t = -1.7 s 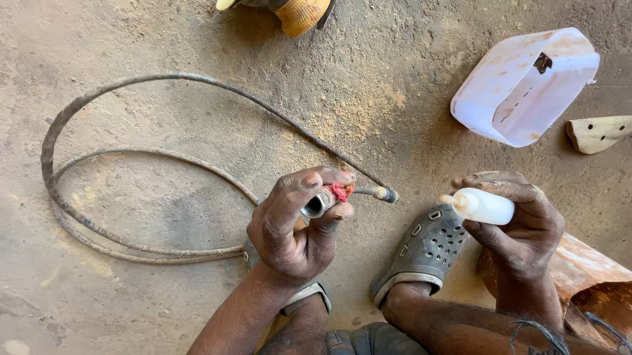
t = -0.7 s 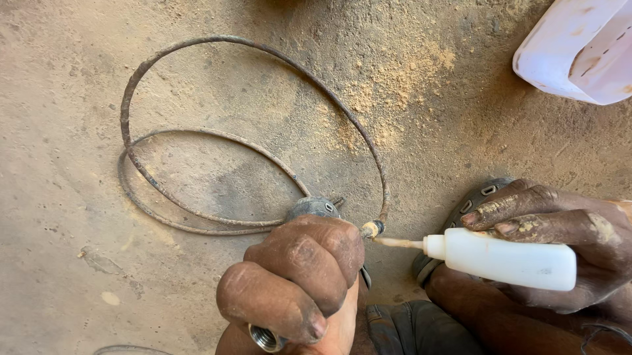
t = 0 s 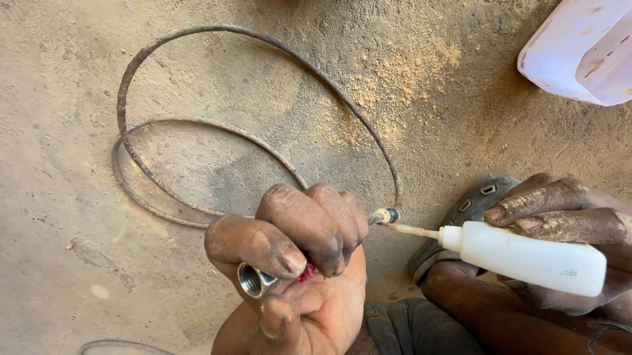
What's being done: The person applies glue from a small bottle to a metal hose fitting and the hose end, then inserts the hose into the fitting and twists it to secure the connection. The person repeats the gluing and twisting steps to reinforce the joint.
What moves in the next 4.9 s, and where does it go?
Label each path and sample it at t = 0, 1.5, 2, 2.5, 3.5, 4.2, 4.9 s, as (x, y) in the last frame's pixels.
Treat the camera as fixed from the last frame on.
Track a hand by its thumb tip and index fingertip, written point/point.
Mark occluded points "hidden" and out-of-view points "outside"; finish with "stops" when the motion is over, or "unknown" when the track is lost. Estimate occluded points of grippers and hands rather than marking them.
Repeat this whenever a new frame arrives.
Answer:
grey hose with metal fitting: (256, 280) (286, 266) (290, 272) (290, 280) (300, 298) (374, 224) (377, 240)
small white glue bottle: (525, 258) (567, 255) (576, 250) (574, 234) (559, 228) (607, 219) (603, 191)
left hand: (271, 310)/(287, 259) (316, 266)/(306, 233) (317, 275)/(310, 236) (322, 284)/(314, 250) (335, 301)/(330, 270) (458, 231)/(368, 191) (481, 229)/(345, 203)
right hand: (508, 285)/(496, 236) (577, 240)/(560, 203) (574, 207)/(557, 212) (569, 223)/(560, 198) (535, 240)/(546, 194) (610, 239)/outside (606, 221)/(629, 181)

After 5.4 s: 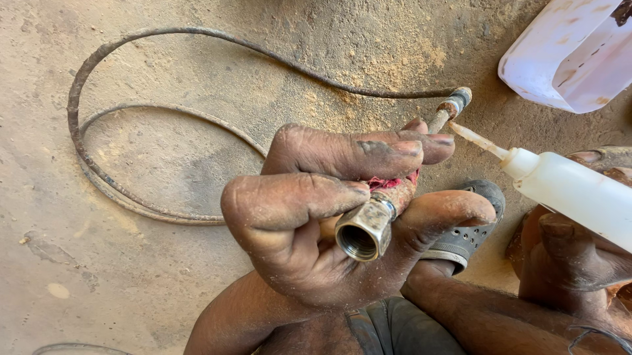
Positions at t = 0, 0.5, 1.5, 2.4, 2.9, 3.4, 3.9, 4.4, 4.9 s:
grey hose with metal fitting: (366, 229) (373, 232) (369, 222) (369, 236) (312, 271) (311, 276) (317, 279) (323, 279) (321, 283)
small white glue bottle: (578, 197) (576, 195) (576, 189) (543, 198) (485, 253) (471, 253) (470, 250) (472, 253) (467, 230)
left hand: (473, 221)/(336, 189) (480, 221)/(352, 189) (475, 213)/(348, 186) outside (296, 326)/(264, 339) (311, 312)/(262, 339) (312, 327)/(272, 350) (319, 351)/outside (325, 339)/outside
right hand: (579, 220)/(597, 183) (574, 220)/(592, 182) (571, 218)/(585, 181) (551, 225)/(554, 184) (496, 279)/(507, 213) (487, 284)/(504, 203) (483, 287)/(517, 199) (489, 290)/(521, 195) (484, 261)/(510, 172)

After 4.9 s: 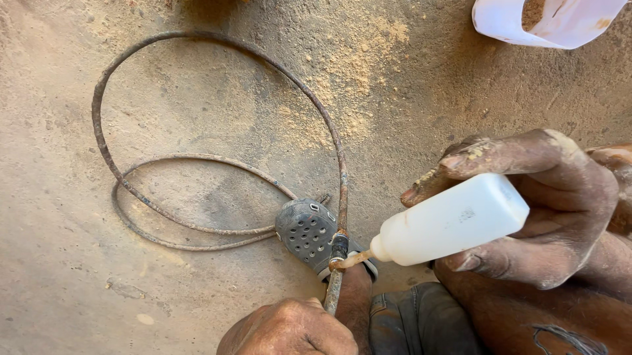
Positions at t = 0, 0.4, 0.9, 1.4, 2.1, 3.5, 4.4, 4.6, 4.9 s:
grey hose with metal fitting: (334, 290) (334, 293) (369, 250) (384, 255) (387, 250) (287, 271) (287, 201) (218, 214) (234, 206)
small white glue bottle: (451, 221) (443, 218) (466, 179) (442, 201) (462, 163) (425, 102) stops
left hand: (345, 344)/outside (337, 347)/outside (424, 325)/(412, 311) (444, 338)/(430, 320) (458, 338)/(436, 320) (318, 266)/(298, 234) (307, 196)/(288, 179) (249, 222)/(239, 195) (263, 207)/(253, 182)
right hand: (462, 257)/(465, 160) (460, 252)/(464, 159) (473, 204)/(469, 141) (454, 229)/(453, 173) (466, 186)/(475, 133) outside outside outside (437, 134)/(452, 127)

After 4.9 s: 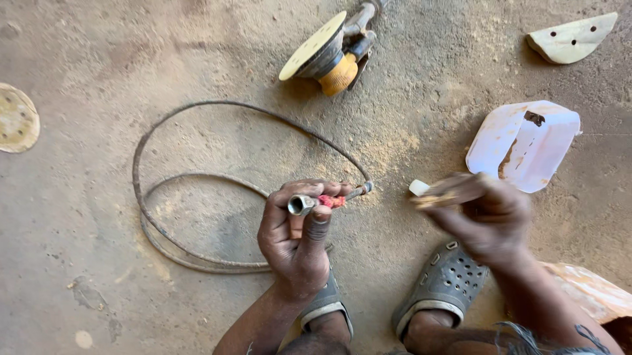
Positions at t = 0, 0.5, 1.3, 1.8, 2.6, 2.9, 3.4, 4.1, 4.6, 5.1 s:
grey hose with metal fitting: (304, 204) (317, 208) (302, 236) (324, 254) (314, 266) (279, 304) (285, 302) (272, 269) (280, 271) (271, 259)
left hand: (325, 209)/(320, 193) (335, 214)/(332, 198) (316, 240)/(311, 202) (354, 253)/(326, 229) (331, 259)/(324, 242) (303, 306)/(296, 282) (294, 351)/(304, 286) (277, 299)/(287, 257) (283, 298)/(292, 256) (278, 269)/(279, 243)
right hand: (432, 208)/(443, 204) (422, 191)/(435, 188) (519, 146)/(521, 147) (478, 156)/(479, 149) (511, 155)/(521, 147) (455, 210)/(466, 208) (380, 217)/(394, 220) (356, 265)/(349, 250) (344, 271)/(336, 219) (335, 273)/(338, 215)

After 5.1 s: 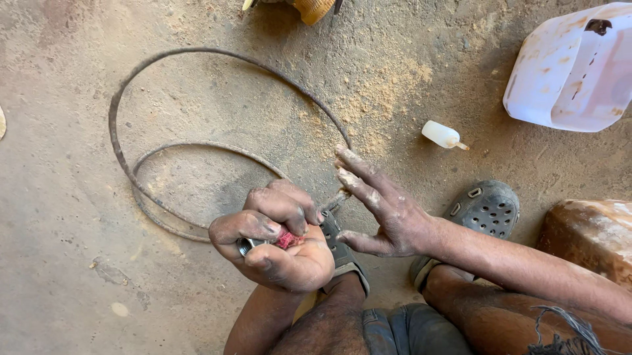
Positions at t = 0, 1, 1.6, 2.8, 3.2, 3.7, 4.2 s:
grey hose with metal fitting: (252, 246) (298, 240) (300, 255) (291, 199) (341, 175) (353, 165) (381, 179)
left hand: (258, 259)/(262, 223) (342, 227)/(300, 216) (335, 235)/(308, 211) (350, 166)/(286, 175) (398, 149)/(331, 161) (412, 148)/(345, 156) (428, 181)/(374, 163)
right hand: (341, 237)/(336, 176) (357, 189)/(388, 142) (594, 63)/(597, 63) (518, 120)/(537, 107) (424, 136)/(436, 137) (410, 140)/(401, 117) (405, 161)/(397, 137)

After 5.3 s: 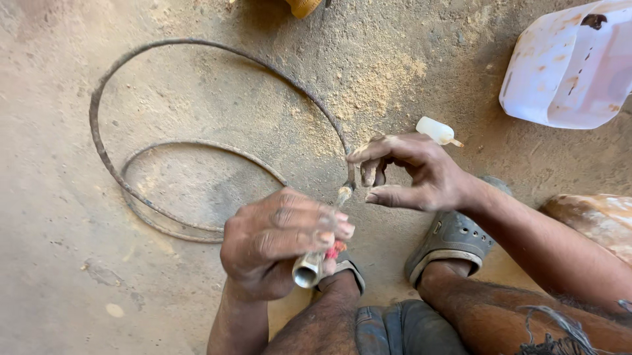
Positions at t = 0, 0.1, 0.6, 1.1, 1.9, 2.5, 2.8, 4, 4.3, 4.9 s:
grey hose with metal fitting: (309, 269) (304, 279) (293, 276) (300, 276) (296, 257) (338, 264) (373, 274) (280, 256) (292, 249) (307, 262)
left hand: (341, 272)/(331, 250) (338, 278)/(325, 258) (331, 270)/(311, 248) (346, 271)/(314, 245) (348, 247)/(303, 223) (381, 263)/(345, 232) (405, 279)/(380, 250) (337, 249)/(281, 229) (345, 246)/(297, 226) (355, 261)/(320, 232)
right hand: (371, 202)/(353, 163) (374, 202)/(361, 156) (358, 224)/(392, 161) (349, 223)/(368, 158) (349, 207)/(354, 154) (371, 210)/(358, 186) (379, 210)/(372, 197) (339, 192)/(335, 157) (342, 194)/(329, 167) (361, 208)/(337, 180)

